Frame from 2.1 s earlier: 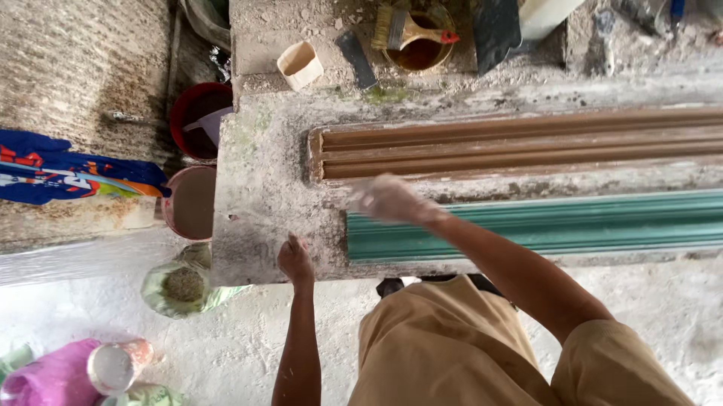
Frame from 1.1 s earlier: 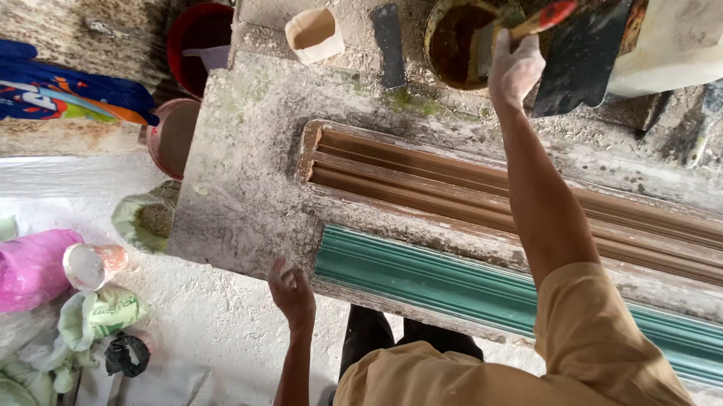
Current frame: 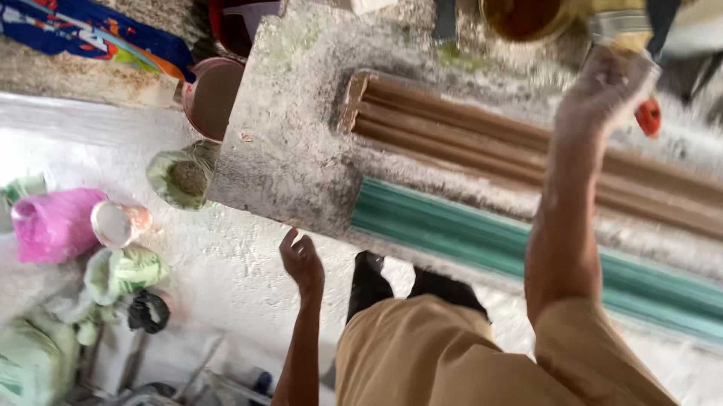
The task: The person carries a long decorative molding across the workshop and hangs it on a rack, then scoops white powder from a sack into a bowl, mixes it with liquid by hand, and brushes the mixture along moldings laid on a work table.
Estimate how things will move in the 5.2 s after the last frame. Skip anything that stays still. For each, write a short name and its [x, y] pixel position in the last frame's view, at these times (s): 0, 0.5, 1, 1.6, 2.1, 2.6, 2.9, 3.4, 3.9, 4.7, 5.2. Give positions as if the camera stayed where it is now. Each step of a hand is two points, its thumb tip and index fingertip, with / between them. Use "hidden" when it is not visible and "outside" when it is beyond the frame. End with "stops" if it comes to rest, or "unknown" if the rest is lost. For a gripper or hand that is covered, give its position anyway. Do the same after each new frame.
wide paintbrush with yellow bristles and red-tipped handle: [624, 39] [547, 296] [717, 372] outside outside outside outside outside outside [450, 129] [546, 125]
left hand: [305, 238]/[294, 232] [309, 190]/[298, 178] [439, 191]/[427, 177] [630, 198]/[624, 182] [715, 223]/[712, 206] [712, 265]/[708, 249] [683, 283]/[679, 267] [580, 302]/[575, 288] [458, 331]/[448, 322] [389, 292]/[380, 284] [381, 261]/[373, 253]
right hand: [646, 48]/[636, 42] [528, 300]/[545, 296] [686, 367]/[703, 370] outside outside unknown

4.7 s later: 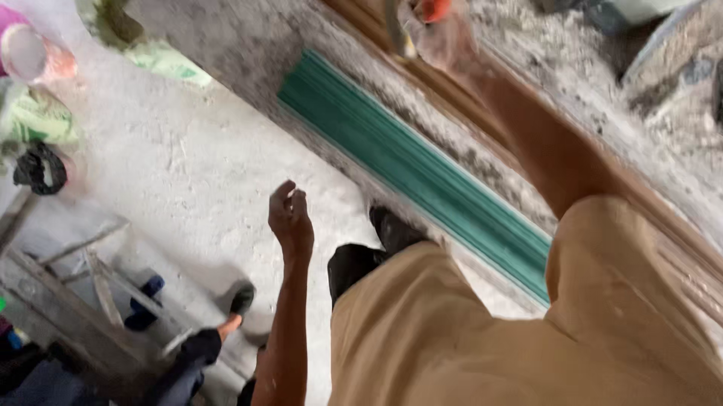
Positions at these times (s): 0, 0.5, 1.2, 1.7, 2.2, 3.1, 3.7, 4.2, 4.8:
wide paintbrush with yellow bristles and red-tipped handle: [407, 20] [500, 67] outside [544, 168] [697, 334] outside [531, 194] [510, 258] [273, 108]
left hand: [300, 196]/[294, 187] [304, 166]/[300, 158] [272, 89]/[271, 84] [301, 92]/[302, 86] [331, 133]/[333, 120] [196, 120]/[195, 113] [257, 89]/[255, 81] [273, 107]/[273, 98] [202, 93]/[202, 82]
right hand: [403, 12]/[401, 8] [516, 82]/[496, 67] outside [528, 177]/[535, 155] [698, 314]/[710, 313] outside [519, 195]/[520, 179] [501, 253]/[503, 257] [274, 112]/[280, 107]

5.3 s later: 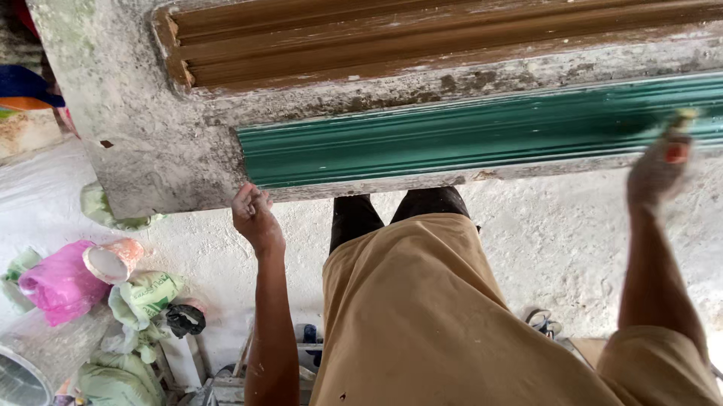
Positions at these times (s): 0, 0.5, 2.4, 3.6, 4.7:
wide paintbrush with yellow bristles and red-tipped handle: [679, 133] [301, 165] outside outside outside
left hand: [259, 193]/[253, 187] [222, 222]/[216, 214] [525, 185]/[520, 176] [636, 133]/[627, 120] [672, 131]/[663, 119]
right hand: [624, 136]/[635, 133] [294, 186]/[285, 168] outside outside outside

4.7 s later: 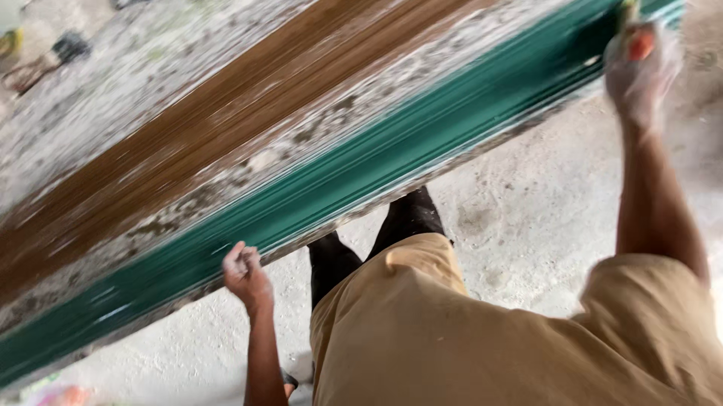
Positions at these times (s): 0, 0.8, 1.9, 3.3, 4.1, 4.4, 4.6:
wide paintbrush with yellow bristles and red-tipped handle: [633, 25] [186, 249] hidden [302, 188] [47, 341] outside [10, 343]
left hand: [247, 245]/[238, 239] [141, 322]/[132, 317] [213, 225]/[208, 216] [185, 317]/[182, 310] [86, 393]/[86, 387] outside/[81, 400] [78, 404]/[81, 398]
right hand: [624, 38]/[626, 31] [199, 242]/[200, 234] outside [296, 196]/[298, 191] [52, 355]/[44, 349] outside [16, 345]/[9, 347]

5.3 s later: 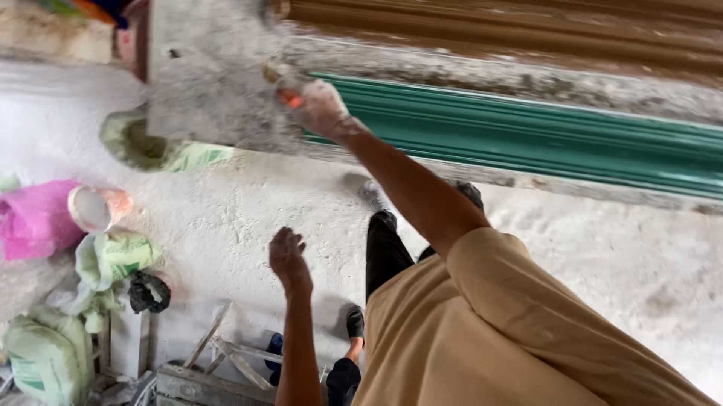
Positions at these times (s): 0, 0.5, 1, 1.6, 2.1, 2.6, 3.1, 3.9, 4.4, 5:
wide paintbrush with yellow bristles and red-tipped handle: [280, 86] [607, 146] outside outside outside outside outside outside outside outside
left hand: [289, 230]/[286, 223] [387, 213]/[382, 206] [503, 198]/[491, 188] [629, 194]/[613, 184] [708, 175]/[698, 161] [594, 187]/[585, 172] [579, 195]/[565, 187] outside outside [589, 196]/[574, 188]
right hand: [278, 92]/[268, 84] [607, 165]/[605, 155] outside outside outside outside outside outside outside outside

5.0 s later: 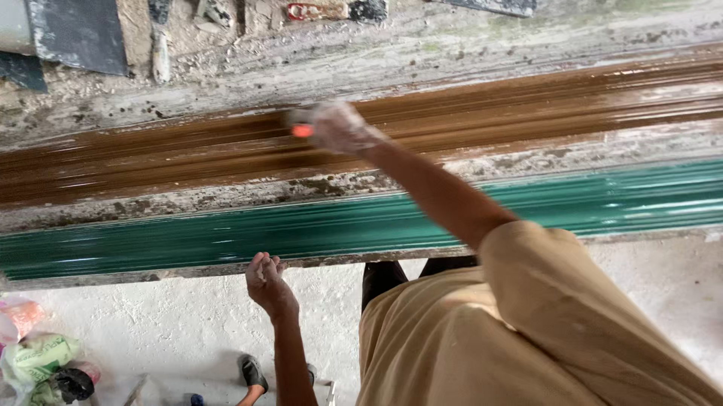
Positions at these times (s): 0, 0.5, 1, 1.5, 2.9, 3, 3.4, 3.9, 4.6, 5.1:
wide paintbrush with yellow bristles and red-tipped handle: [299, 122] [638, 97] outside outside [332, 131] [372, 124] [626, 90] outside [677, 92] outside
left hand: [266, 259]/[262, 252] [329, 206]/[323, 197] [348, 199]/[341, 191] [355, 194]/[350, 187] [222, 262]/[213, 255] [231, 253]/[224, 246] [273, 207]/[267, 198] [365, 207]/[359, 197] [376, 206]/[371, 199] [356, 216]/[352, 207]
right hand: [285, 119]/[271, 117] [633, 118]/[624, 103] outside outside [333, 127]/[337, 124] [377, 121]/[382, 121] [650, 71]/[654, 76] outside [684, 111]/[678, 108] outside

